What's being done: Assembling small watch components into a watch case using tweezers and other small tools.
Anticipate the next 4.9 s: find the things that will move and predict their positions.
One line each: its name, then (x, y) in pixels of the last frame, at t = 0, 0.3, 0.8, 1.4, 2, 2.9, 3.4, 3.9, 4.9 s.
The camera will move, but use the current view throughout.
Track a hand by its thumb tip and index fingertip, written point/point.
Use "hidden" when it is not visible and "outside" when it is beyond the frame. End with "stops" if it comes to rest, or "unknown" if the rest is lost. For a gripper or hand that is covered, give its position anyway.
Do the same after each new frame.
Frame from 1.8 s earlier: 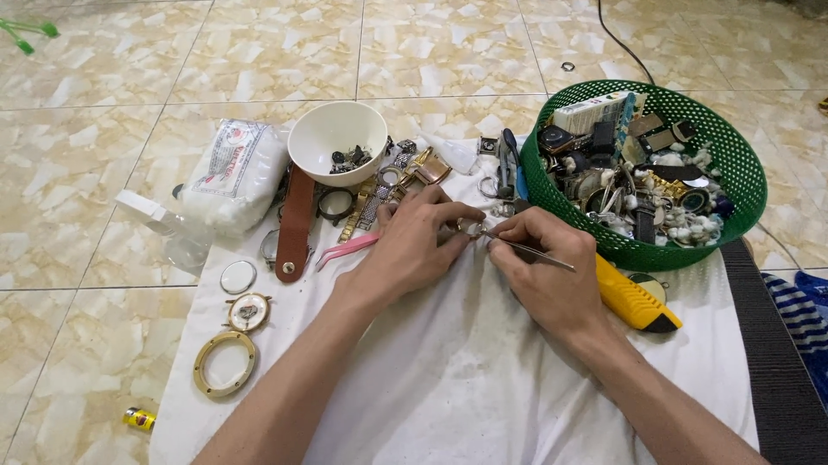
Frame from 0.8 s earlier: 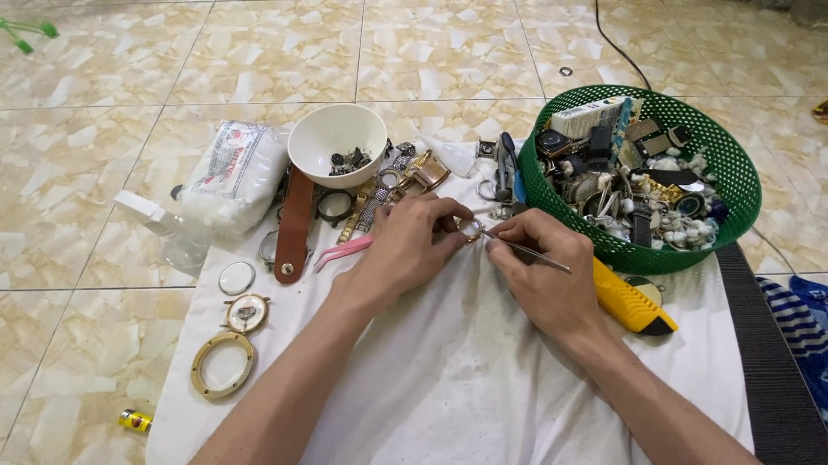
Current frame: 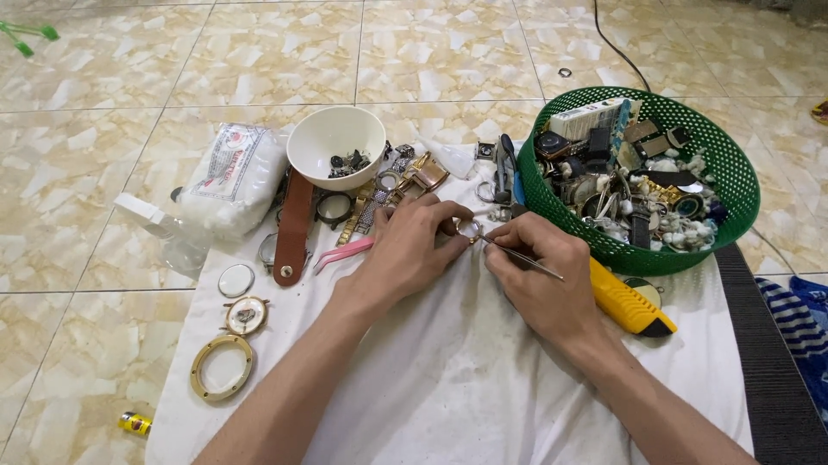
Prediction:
small gold watch case ring: (468, 231) (470, 230) (469, 228) (467, 229) (467, 227) (472, 232) (469, 231) (472, 232) (475, 213)
left hand: (462, 246)/(469, 225) (466, 245)/(469, 223) (467, 244)/(466, 224) (461, 244)/(470, 222) (465, 244)/(467, 221) (470, 241)/(478, 239) (477, 241)/(467, 229) (475, 236)/(468, 232) (479, 209)/(475, 197)
right hand: (490, 247)/(496, 251) (495, 242)/(501, 245) (496, 242)/(500, 244) (492, 242)/(498, 244) (491, 244)/(497, 247) (503, 241)/(506, 240) (502, 239)/(506, 239) (502, 242)/(504, 241) (497, 222)/(490, 221)

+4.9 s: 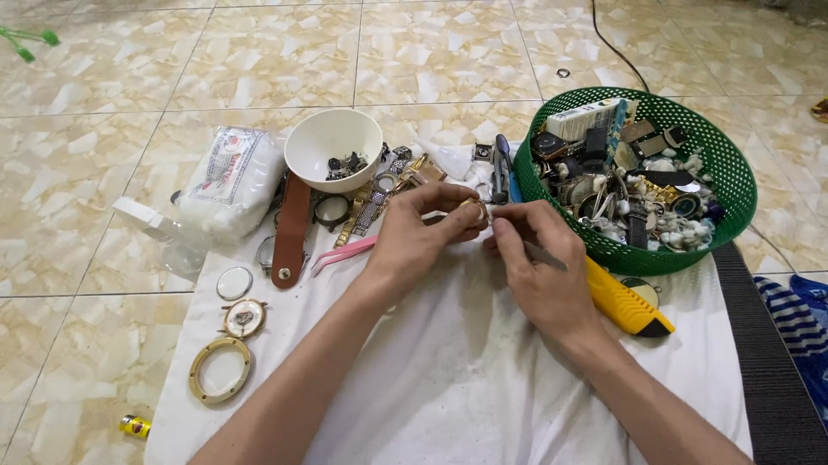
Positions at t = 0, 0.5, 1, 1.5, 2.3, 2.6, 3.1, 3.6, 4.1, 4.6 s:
left hand: (477, 208)/(473, 196) (478, 212)/(480, 201) (479, 210)/(485, 198) (478, 200)/(486, 197) (464, 197)/(473, 195) (464, 190)/(473, 190) (476, 208)/(478, 194) (478, 206)/(480, 193) (458, 189)/(476, 189) (452, 192)/(466, 182)
right hand: (495, 221)/(488, 220) (490, 224)/(490, 218) (488, 224)/(490, 217) (496, 220)/(489, 214) (511, 212)/(503, 224) (510, 212)/(502, 224) (503, 215)/(499, 226) stops

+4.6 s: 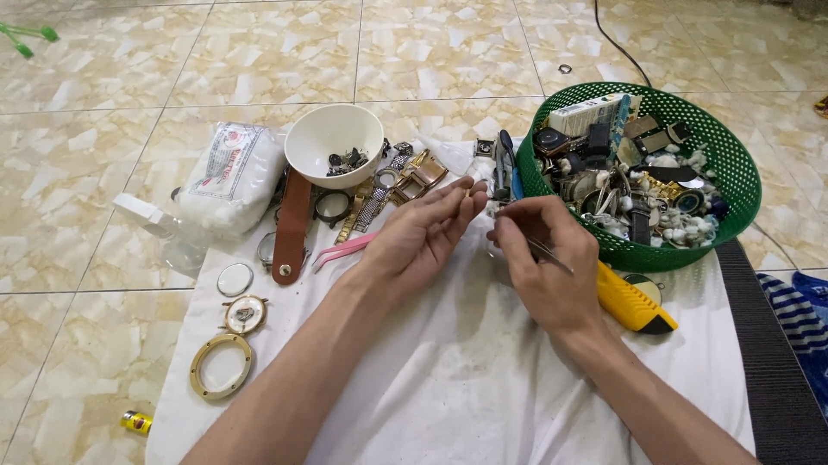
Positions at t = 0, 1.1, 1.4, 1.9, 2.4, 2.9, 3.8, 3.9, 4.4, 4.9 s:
silver metal tweezers: (538, 247) (529, 240) (524, 239) (526, 240) (531, 242) (534, 243) (548, 230) (545, 228) (534, 233) (534, 232)
left hand: (453, 190)/(466, 180) (437, 172)/(478, 183) (448, 173)/(483, 185) (460, 181)/(484, 179) (467, 187)/(484, 178) (469, 193)/(484, 181) (467, 209)/(459, 186) (469, 209)/(462, 189) (480, 218)/(473, 195) (480, 215)/(477, 193)
right hand: (501, 218)/(499, 216) (491, 223)/(511, 218) (482, 223)/(497, 223) (485, 224)/(497, 223) (491, 227)/(505, 229) (492, 228)/(508, 232) (512, 207)/(530, 211) (505, 209)/(524, 209) (494, 220)/(507, 218) (493, 219)/(506, 217)

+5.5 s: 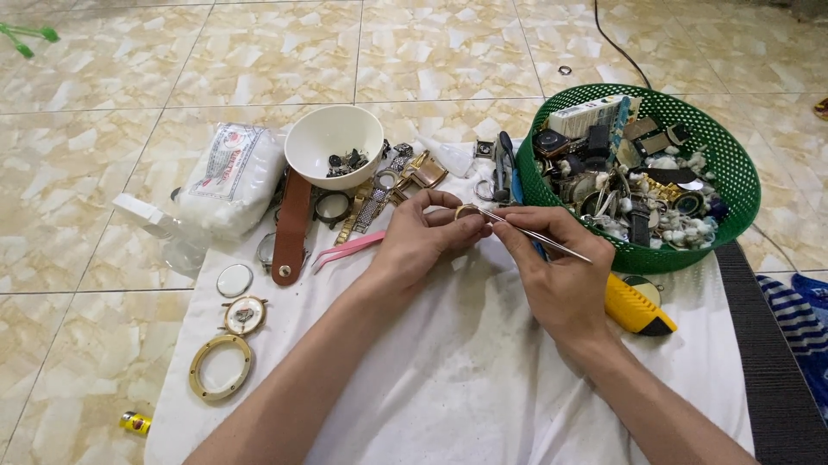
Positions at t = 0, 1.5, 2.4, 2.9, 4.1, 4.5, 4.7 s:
left hand: (480, 222)/(461, 205) (489, 226)/(477, 199) (483, 217)/(473, 191) (477, 215)/(469, 194) (483, 221)/(483, 195) stops

